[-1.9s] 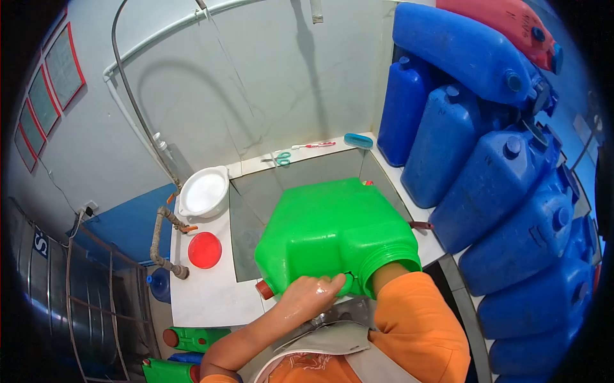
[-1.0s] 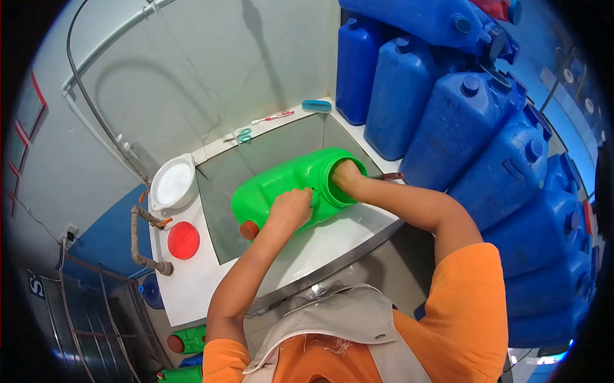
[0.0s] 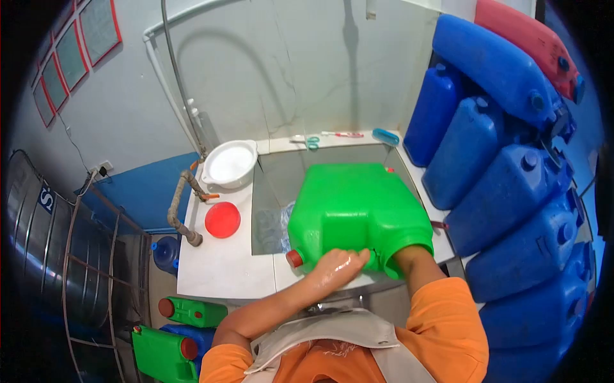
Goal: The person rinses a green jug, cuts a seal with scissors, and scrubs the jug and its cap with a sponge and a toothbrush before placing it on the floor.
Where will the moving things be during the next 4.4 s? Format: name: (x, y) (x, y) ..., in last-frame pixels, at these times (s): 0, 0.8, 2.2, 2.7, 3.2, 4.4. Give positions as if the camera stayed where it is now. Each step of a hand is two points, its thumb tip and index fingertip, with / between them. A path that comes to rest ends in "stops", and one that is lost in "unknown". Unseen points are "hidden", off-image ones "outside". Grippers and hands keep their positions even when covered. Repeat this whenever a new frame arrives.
large green plastic jug: (357, 218) (321, 203) (303, 201) (310, 188) (317, 181) (259, 149)
green and yellow sponge: hidden (357, 187) (235, 159) stops
left hand: (355, 261)/(355, 258) (327, 207)/(322, 198) (286, 195)/(284, 199) (296, 172)/(289, 175) (310, 161)/(305, 156) (199, 226)/(214, 219)
right hand: (336, 198)/(335, 198) (358, 187)/(361, 184) (290, 140)/(289, 142) (296, 129)/(295, 133) (295, 124)/(294, 129) (273, 77)/(285, 70)

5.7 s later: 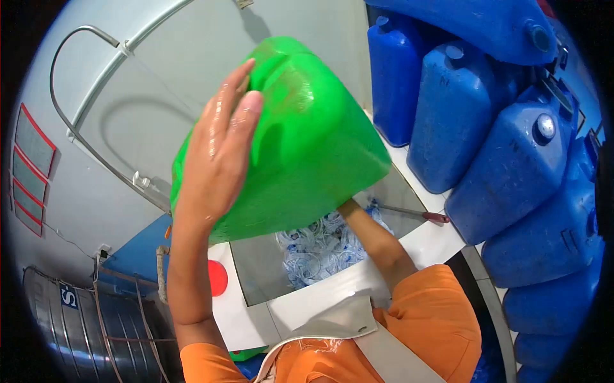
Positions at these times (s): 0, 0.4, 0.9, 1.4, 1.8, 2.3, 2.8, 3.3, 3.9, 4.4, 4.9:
large green plastic jug: (286, 148) (299, 198) (294, 221) (282, 230) (284, 215) (284, 220) (282, 233) (215, 215) (195, 246) (176, 235) (170, 220)
left hand: (249, 100)/(241, 68) (211, 201)/(205, 187) (278, 219)/(272, 219) (268, 233)/(266, 235) (264, 206)/(255, 205) (266, 202)/(262, 210) (253, 239)/(263, 234) (222, 276)/(239, 267) (189, 321)/(204, 307) (174, 319)/(184, 305) (181, 315)/(189, 301)
right hand: (320, 160)/(315, 154) (340, 139)/(343, 130) (268, 192)/(260, 185) (249, 167)/(250, 170) (238, 168)/(237, 173) (243, 167)/(245, 170) (269, 215)/(254, 196) (157, 144)/(162, 125) (165, 144)/(181, 130) (163, 140)/(179, 125) (147, 134)/(166, 118)

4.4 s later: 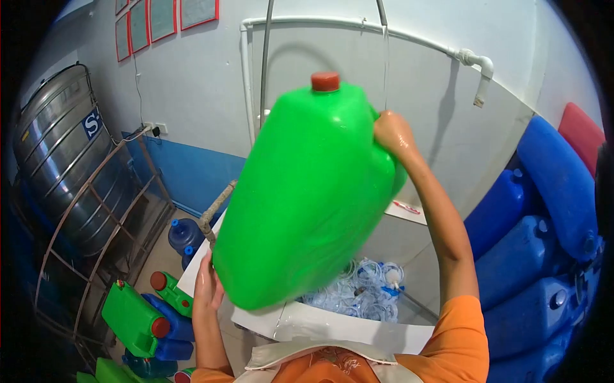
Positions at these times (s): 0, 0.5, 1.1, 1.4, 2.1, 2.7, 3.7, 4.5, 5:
large green plastic jug: (307, 196) (314, 182) (378, 226) (414, 225) (385, 254) (357, 258) (365, 247) (355, 262) (336, 209)
left hand: (216, 251)/(235, 248) (226, 253)/(242, 249) (321, 199)/(311, 165) (467, 207)/(460, 170) (380, 226)/(371, 211) (349, 249)/(340, 241) (367, 228)/(362, 217) (317, 250)/(322, 253) (272, 260)/(291, 261)
right hand: (362, 125)/(377, 128) (361, 110)/(376, 114) (410, 228)/(404, 221) (405, 239)/(399, 232) (422, 230)/(431, 217) (362, 199)/(363, 201) (362, 185)/(360, 189) (355, 236)/(358, 215) (356, 117)/(361, 105)

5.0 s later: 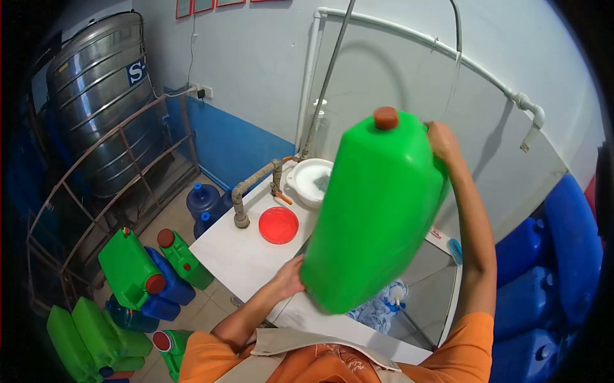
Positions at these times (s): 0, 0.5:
large green plastic jug: (376, 213) (357, 216)
left hand: (298, 247)/(315, 252) (257, 244)/(277, 246)
right hand: (417, 130)/(422, 120) (416, 139)/(429, 143)

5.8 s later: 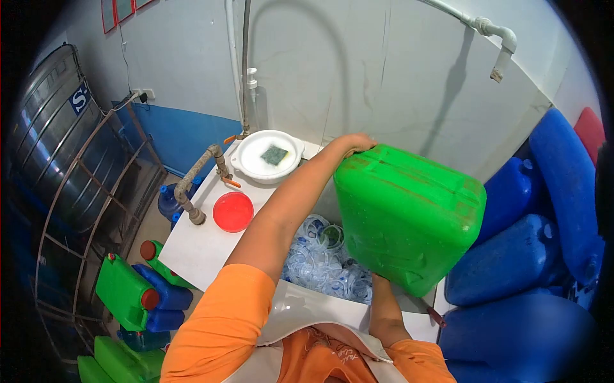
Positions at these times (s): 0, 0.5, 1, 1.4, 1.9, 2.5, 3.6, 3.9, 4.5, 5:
large green plastic jug: (408, 215) (397, 218) (374, 231) (360, 245) (317, 256) (327, 259) (322, 259) (344, 249) (372, 245) (362, 245)
large red screw cap: (233, 212) (233, 212) (233, 212) (236, 209) (280, 196) (364, 189) (370, 194) (425, 207) (425, 223) (416, 227)
left hand: (379, 146)/(374, 152) (357, 154)/(358, 163) (276, 209)/(271, 204) (248, 221)/(247, 217) (273, 203)/(268, 202) (361, 175)/(361, 176) (301, 269)/(301, 255) (334, 249)/(330, 238) (375, 239)/(370, 231) (358, 239)/(355, 227)

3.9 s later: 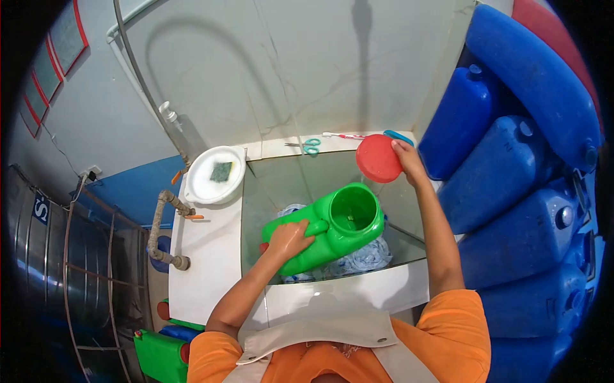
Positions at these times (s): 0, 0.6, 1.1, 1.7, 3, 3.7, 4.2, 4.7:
large green plastic jug: (322, 231) (348, 215) (337, 221) (277, 221) (268, 218) (271, 213) (258, 223) (221, 325)
large red screw cap: (380, 158) (385, 176) (378, 183) (181, 193) (189, 193) (197, 186) (192, 193) outside
blue scrub brush: (399, 138) (399, 138) (401, 135) (334, 154) (368, 170) (399, 132) (399, 143) (399, 143)
left hand: (312, 236)/(303, 228) (347, 209)/(340, 203) (329, 217)/(322, 207) (203, 273)/(204, 266) (211, 263)/(210, 264) (212, 255)/(214, 250) (217, 263)/(219, 252) (214, 370)/(206, 361)
right hand: (390, 140)/(385, 141) (368, 198)/(365, 163) (391, 139)/(396, 140) (336, 149)/(333, 146) (371, 160)/(372, 162) (400, 129)/(405, 122) (289, 135)/(286, 139) (298, 135)/(293, 140)

